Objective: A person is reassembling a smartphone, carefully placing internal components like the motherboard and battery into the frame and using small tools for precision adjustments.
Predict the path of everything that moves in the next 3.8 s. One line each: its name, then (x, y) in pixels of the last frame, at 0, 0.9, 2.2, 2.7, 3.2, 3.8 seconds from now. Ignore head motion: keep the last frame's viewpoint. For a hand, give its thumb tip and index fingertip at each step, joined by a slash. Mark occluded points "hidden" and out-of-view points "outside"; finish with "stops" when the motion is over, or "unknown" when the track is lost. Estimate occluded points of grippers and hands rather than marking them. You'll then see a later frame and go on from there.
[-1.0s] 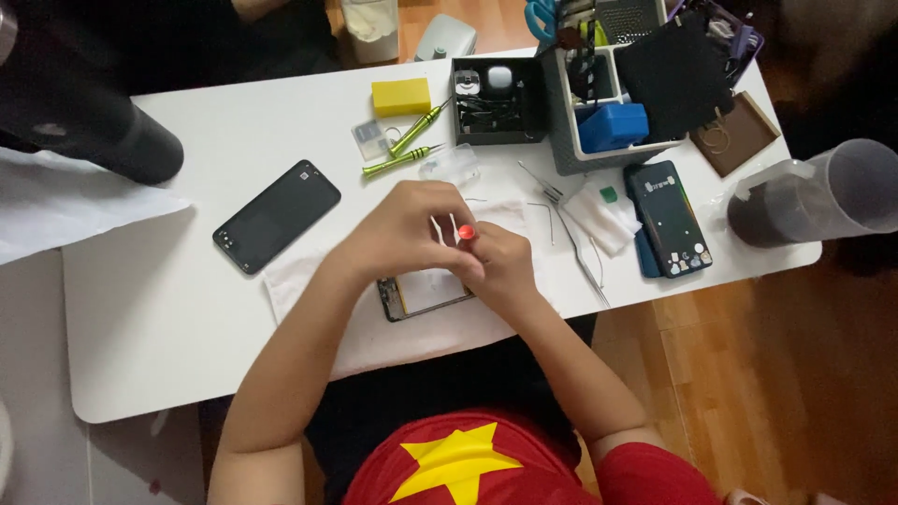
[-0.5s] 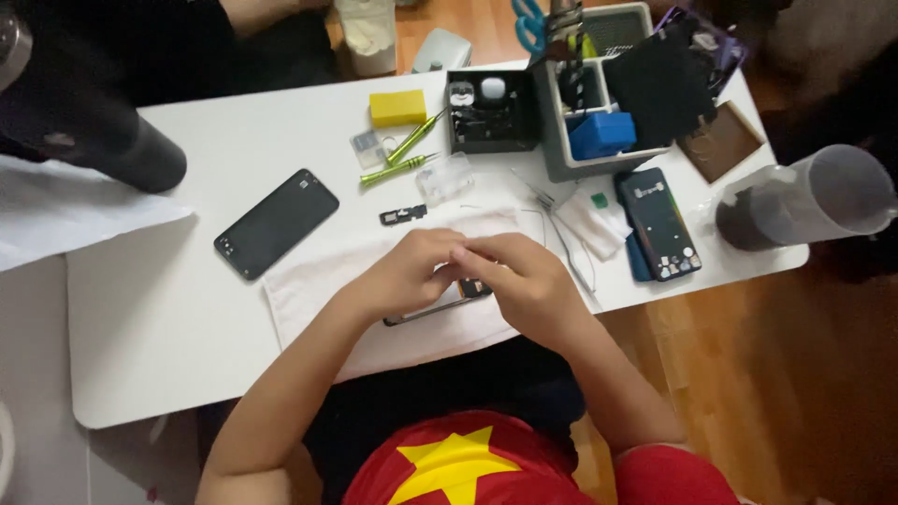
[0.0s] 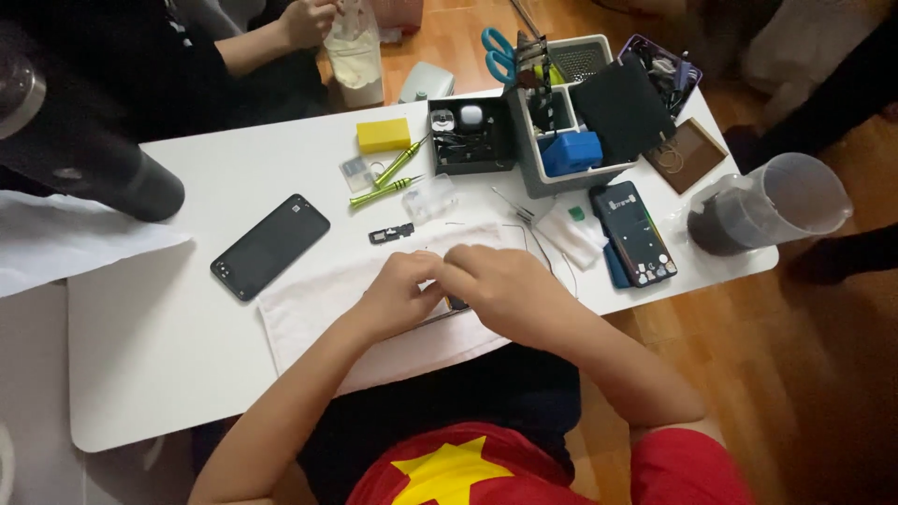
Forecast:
left hand: (452, 285)/(454, 293) (457, 284)/(453, 282) (451, 292)/(455, 295) (454, 293)/(453, 301) (454, 278)/(438, 284) (462, 289)/(458, 291)
right hand: (459, 275)/(456, 281) (451, 269)/(460, 270) (462, 280)/(459, 281) (440, 284)/(469, 272) (449, 280)/(458, 267) (466, 275)/(470, 270)

